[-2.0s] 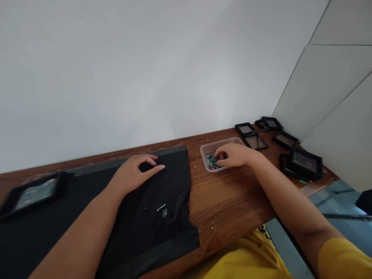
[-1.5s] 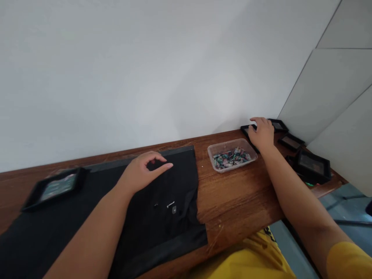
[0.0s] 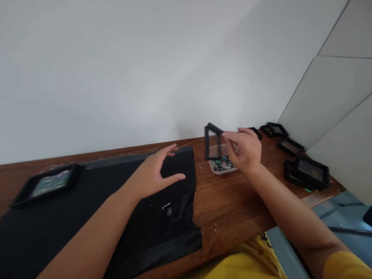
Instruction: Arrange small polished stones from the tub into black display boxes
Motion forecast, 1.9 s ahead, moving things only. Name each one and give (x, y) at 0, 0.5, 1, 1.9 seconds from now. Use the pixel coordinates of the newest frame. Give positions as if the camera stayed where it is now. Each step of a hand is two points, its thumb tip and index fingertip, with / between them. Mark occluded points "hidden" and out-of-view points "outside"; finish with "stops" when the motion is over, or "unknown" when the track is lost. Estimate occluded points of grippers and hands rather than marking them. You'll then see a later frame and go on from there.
black hinged display box: (214, 142) (191, 179) (189, 171) (178, 158)
left hand: (182, 173)/(175, 145) (201, 209)/(183, 148) (177, 211)/(182, 154) (173, 179)/(171, 162)
right hand: (229, 140)/(219, 136) (205, 164)/(197, 165) (210, 150)/(210, 137) (217, 153)/(213, 155)

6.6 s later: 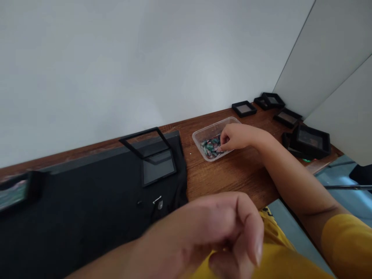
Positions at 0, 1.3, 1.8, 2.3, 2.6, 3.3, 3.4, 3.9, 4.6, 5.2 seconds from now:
small green polished stone: hidden hidden hidden hidden (205, 146) (191, 148) (193, 147) (186, 158) (182, 166) (181, 166)
left hand: (260, 229)/(241, 259) (282, 246)/(252, 231) (279, 242)/(252, 231) (268, 224)/(249, 229) (276, 247)/(250, 232) (244, 244)/(237, 260) (197, 200)/(187, 217) (200, 167)/(162, 143) (192, 165)/(172, 145) (184, 165)/(168, 140)
right hand: (219, 151)/(225, 149) (214, 147)/(214, 148) (213, 154)/(211, 149) (215, 151)/(214, 151) (209, 149)/(210, 149) (195, 158)/(200, 153) (195, 155)/(199, 152) (189, 168)/(197, 165) (184, 177)/(192, 173) (184, 173)/(184, 169)

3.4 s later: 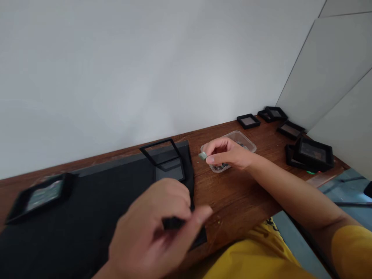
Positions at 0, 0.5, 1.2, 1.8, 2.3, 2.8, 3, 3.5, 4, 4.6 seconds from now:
small green polished stone: (202, 156) (196, 165) (193, 172) (191, 173) (192, 174) (192, 174) (189, 174) (190, 177) (192, 178) (196, 179)
left hand: (205, 202)/(197, 215) (207, 174)/(182, 153) (200, 172)/(188, 154) (193, 171)/(184, 150) (195, 170)/(200, 157) (186, 170)/(199, 153) (185, 169)/(194, 147) (189, 170)/(191, 146) (192, 170)/(191, 145) (207, 179)/(201, 164)
right hand: (204, 163)/(207, 161) (198, 174)/(205, 172) (194, 181)/(201, 179) (194, 178)/(194, 175) (194, 178)/(191, 176) (190, 186)/(194, 172) (186, 182)/(192, 171) (190, 178)/(191, 175) (188, 188)/(192, 184) (189, 179)/(197, 177)

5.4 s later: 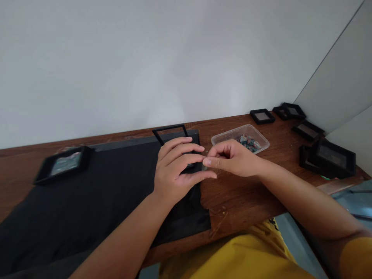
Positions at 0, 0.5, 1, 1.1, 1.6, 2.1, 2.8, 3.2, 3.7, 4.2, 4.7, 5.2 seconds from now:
small green polished stone: (205, 167) (204, 168) (203, 168) (201, 165) (171, 152) (172, 148) (170, 144) (168, 142) (169, 149) (170, 150) (172, 151) (173, 152)
left hand: (217, 170)/(204, 161) (216, 169)/(207, 160) (212, 164)/(206, 160) (209, 161)/(202, 158) (179, 155)/(174, 150) (178, 153)/(174, 145) (175, 142)/(170, 139) (170, 139)/(167, 132) (174, 144)/(171, 139) (179, 153)/(179, 146) (173, 149)/(173, 147) (171, 149)/(173, 149)
right hand: (197, 168)/(210, 172) (196, 170)/(210, 172) (195, 169)/(210, 174) (196, 162)/(208, 167) (215, 133)/(219, 142) (211, 141)/(216, 140) (210, 145)/(218, 141) (209, 149)/(215, 146) (209, 149)/(215, 149) (208, 153)/(211, 157) (208, 155)/(210, 159) (209, 156)/(209, 158)

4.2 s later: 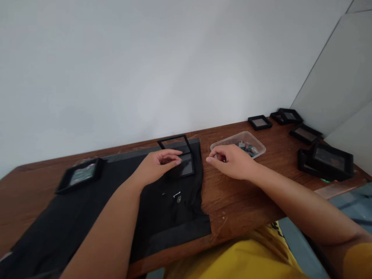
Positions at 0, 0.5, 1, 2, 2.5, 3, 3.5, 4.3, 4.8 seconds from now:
small pinkish-brown polished stone: hidden hidden hidden hidden hidden hidden hidden (205, 168) (198, 173)
left hand: (181, 161)/(181, 154) (176, 158)/(176, 155) (173, 158)/(176, 157) (178, 162)/(176, 161) (179, 161)/(176, 160) (176, 160)/(173, 158) (211, 168)/(207, 155) (211, 171)/(205, 159) (212, 173)/(206, 164)
right hand: (207, 160)/(210, 163) (207, 162)/(209, 165) (208, 163)/(209, 164) (228, 157)/(223, 148) (234, 160)/(223, 155) (227, 150)/(225, 147) (205, 166)/(211, 156) (202, 172)/(208, 160) (203, 172)/(206, 163)

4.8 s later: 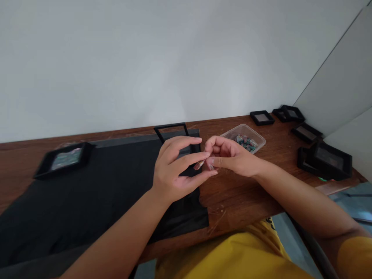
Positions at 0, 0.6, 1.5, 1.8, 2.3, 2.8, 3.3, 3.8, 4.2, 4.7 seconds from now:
small pink polished stone: (210, 164) (210, 162) (210, 163) (210, 155) (208, 160) (175, 149) (177, 153) (180, 154) (180, 154) hidden
small pinkish-brown polished stone: (199, 165) (203, 163) (201, 199) stops
left hand: (214, 165)/(210, 155) (215, 167)/(212, 152) (205, 158)/(214, 154) (207, 162)/(209, 149) (212, 165)/(211, 152) (177, 151)/(174, 147) (179, 156)/(175, 151) (173, 155)/(169, 152) (169, 154)/(167, 152) (180, 155)/(180, 153)
right hand: (206, 164)/(209, 155) (207, 159)/(210, 152) (206, 159)/(210, 151) (209, 153)/(210, 143) (206, 159)/(208, 149) (213, 141)/(215, 131) (214, 144)/(215, 131) (213, 145)/(214, 131) (214, 146)/(214, 132) (213, 149)/(212, 135)

